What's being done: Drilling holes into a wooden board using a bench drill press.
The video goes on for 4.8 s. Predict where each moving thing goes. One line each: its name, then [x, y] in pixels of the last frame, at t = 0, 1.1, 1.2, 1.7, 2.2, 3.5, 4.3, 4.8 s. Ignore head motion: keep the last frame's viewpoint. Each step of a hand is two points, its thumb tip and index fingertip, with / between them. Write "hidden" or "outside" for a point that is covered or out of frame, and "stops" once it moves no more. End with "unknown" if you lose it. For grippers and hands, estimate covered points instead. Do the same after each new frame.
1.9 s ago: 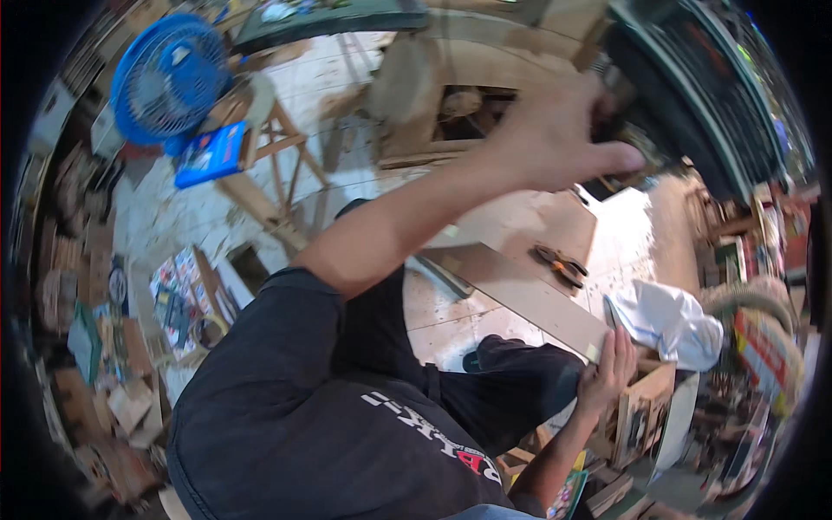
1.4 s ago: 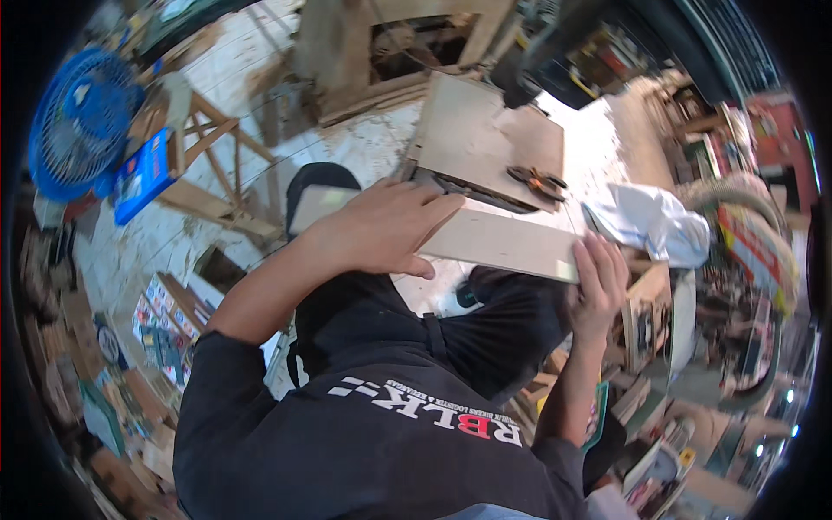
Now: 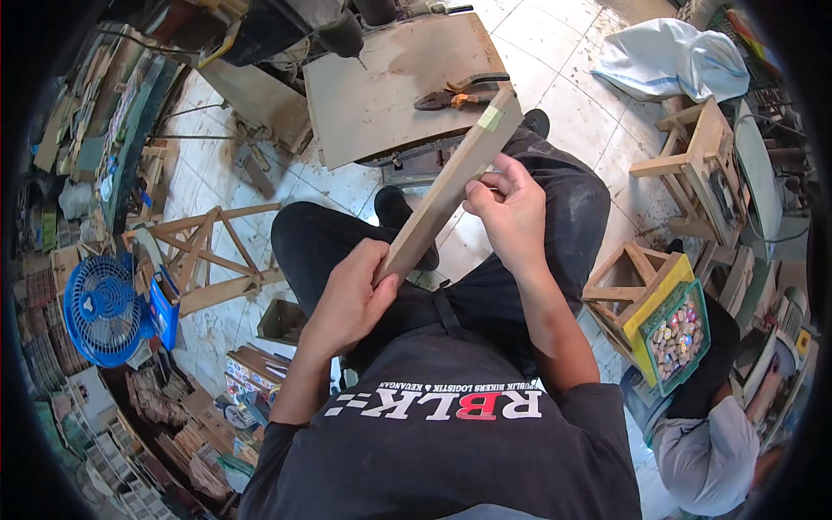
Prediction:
long thin wooden board stack: [449, 188] [437, 185] [438, 184] [438, 184] [404, 197] [405, 244] [423, 254] [229, 256]
piece of yellowish masking tape: [486, 170] [465, 167] [465, 167] [472, 169] [458, 169] hidden hidden hidden
piece of yellowish masking tape: [490, 118] [458, 117] [461, 118] [455, 116] [396, 106] hidden hidden [442, 219]
left hand: [397, 276]/[390, 256] [397, 271]/[391, 255] [399, 272]/[393, 256] [405, 275]/[397, 261] [405, 246]/[392, 218] [392, 277]/[389, 222] [367, 286]/[352, 233] [186, 235]/[199, 207]
right hand: [475, 180]/[486, 150] [469, 177]/[468, 167] [465, 179]/[466, 171] [477, 175]/[475, 181] [453, 167]/[458, 176] [495, 200]/[489, 184] [494, 227]/[495, 232] [457, 202]/[444, 211]

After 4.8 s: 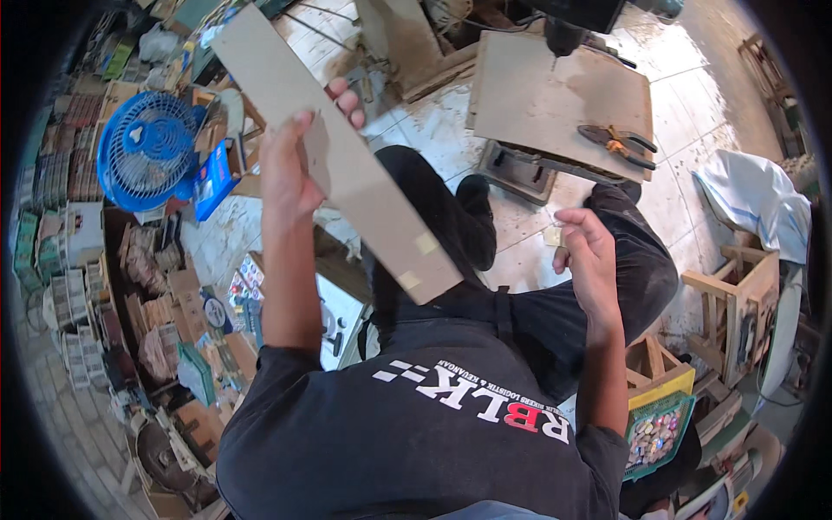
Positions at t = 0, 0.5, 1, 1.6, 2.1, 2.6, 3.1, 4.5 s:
long thin wooden board stack: [341, 159] [384, 144] [360, 126] [404, 128] [396, 129] [397, 112] [394, 113] [505, 120]
piece of yellowish masking tape: [553, 235] [561, 237] [533, 216] [564, 218] [589, 219] [531, 218] hidden [553, 274]
left hand: [311, 112]/[332, 94] [310, 95]/[331, 72] [273, 111]/[297, 63] [300, 96]/[327, 75] [314, 78]/[361, 50] [341, 83]/[387, 50] [351, 90]/[387, 62] [498, 46]/[471, 43]
right hand: [572, 228]/[558, 230] [535, 226]/[544, 221] [509, 213]/[526, 203] [532, 248]/[527, 239] [582, 206]/[584, 192] [516, 218]/[518, 207] [525, 208]/[530, 201] [557, 264]/[552, 257]

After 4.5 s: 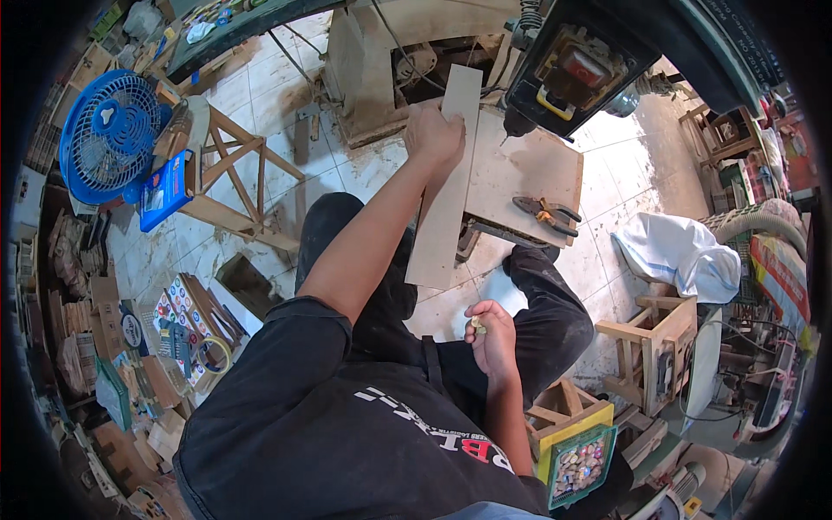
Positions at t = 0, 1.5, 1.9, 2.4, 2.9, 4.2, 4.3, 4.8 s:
left hand: [456, 113]/[432, 106] [442, 237]/[451, 230] [347, 157]/[330, 145] [351, 176]/[338, 162] [349, 173]/[338, 163] [360, 183]/[352, 183] stops
right hand: [480, 316]/[476, 310] [537, 279]/[513, 257] [537, 288]/[532, 279] [521, 488]/[473, 478] [529, 484]/[485, 484] [449, 246]/[449, 243] [450, 247]/[450, 243] [456, 248]/[458, 244]

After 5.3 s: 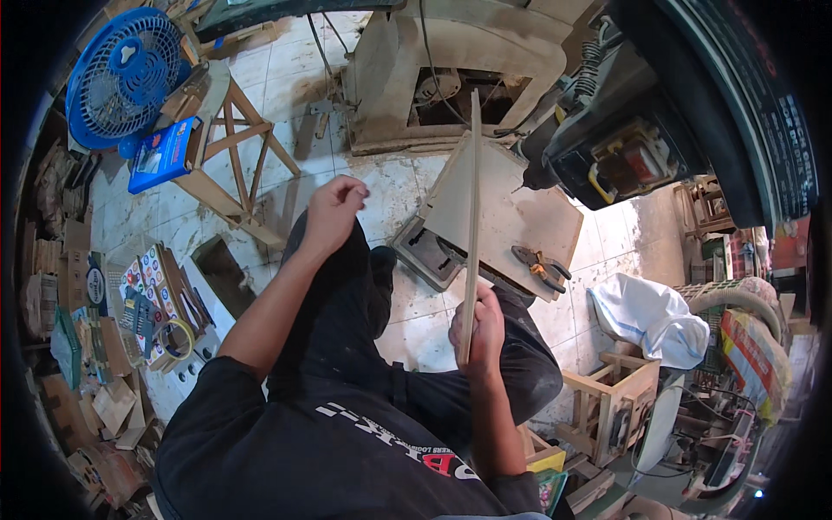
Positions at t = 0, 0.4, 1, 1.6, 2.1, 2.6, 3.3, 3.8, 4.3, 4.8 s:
long thin wooden board stack: [473, 227] [436, 229] [441, 235] [430, 241] [433, 240] stops
left hand: [366, 188]/[368, 191] [447, 230]/[436, 209] [423, 210]/[420, 210] [385, 180]/[404, 204] [384, 181]/[402, 209] [388, 187]/[404, 216] stops
right hand: [473, 303]/[466, 283] [445, 366]/[424, 325] [477, 383]/[407, 368] [476, 379]/[406, 370] [478, 382]/[405, 368] stops

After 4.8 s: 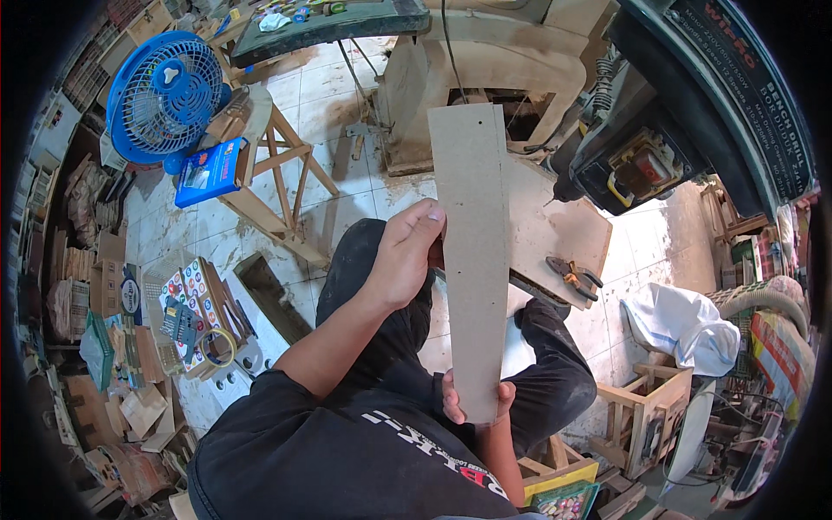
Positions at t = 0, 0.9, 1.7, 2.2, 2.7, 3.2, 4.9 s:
long thin wooden board stack: [476, 256] [473, 256] [472, 258] [471, 258] [471, 258] [474, 257] [456, 251]
left hand: [435, 205]/[451, 231] [435, 206]/[455, 227] [432, 207]/[455, 227] [431, 207]/[451, 229] [432, 207]/[454, 226] [433, 205]/[457, 225] [423, 202]/[463, 208]
right hand: [513, 390]/[445, 376] [512, 389]/[444, 376] [508, 390]/[442, 374] [509, 391]/[442, 375] [508, 391]/[442, 374] [509, 390]/[442, 374] [478, 379]/[445, 350]

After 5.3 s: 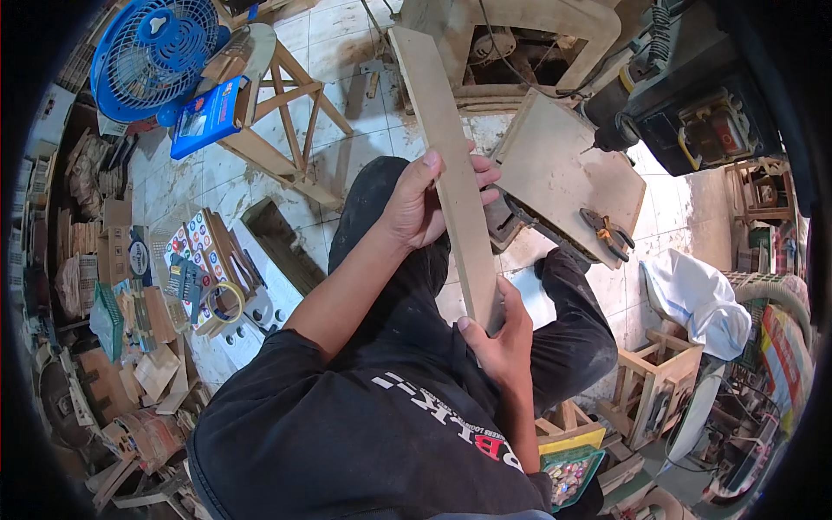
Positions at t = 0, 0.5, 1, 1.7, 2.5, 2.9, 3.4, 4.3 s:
long thin wooden board stack: [458, 188] [446, 183] [500, 188] [352, 232] [295, 327] [288, 310] [267, 314] [270, 312]
black T-handle key: hidden hidden hidden [245, 343] [250, 349] [251, 352] [243, 364] [474, 237]
left hand: [428, 149]/[471, 145] [407, 145]/[465, 133] [486, 188]/[491, 174] [380, 233]/[364, 198] [284, 338]/[277, 327] [266, 361]/[260, 350] [264, 370]/[253, 364] [397, 254]/[392, 222]
right hand: [464, 323]/[495, 278] [466, 328]/[499, 287] [481, 309]/[515, 282] [454, 293]/[457, 268] [315, 238]/[319, 227] [311, 237]/[312, 227] [308, 249]/[311, 231] [492, 235]/[488, 227]

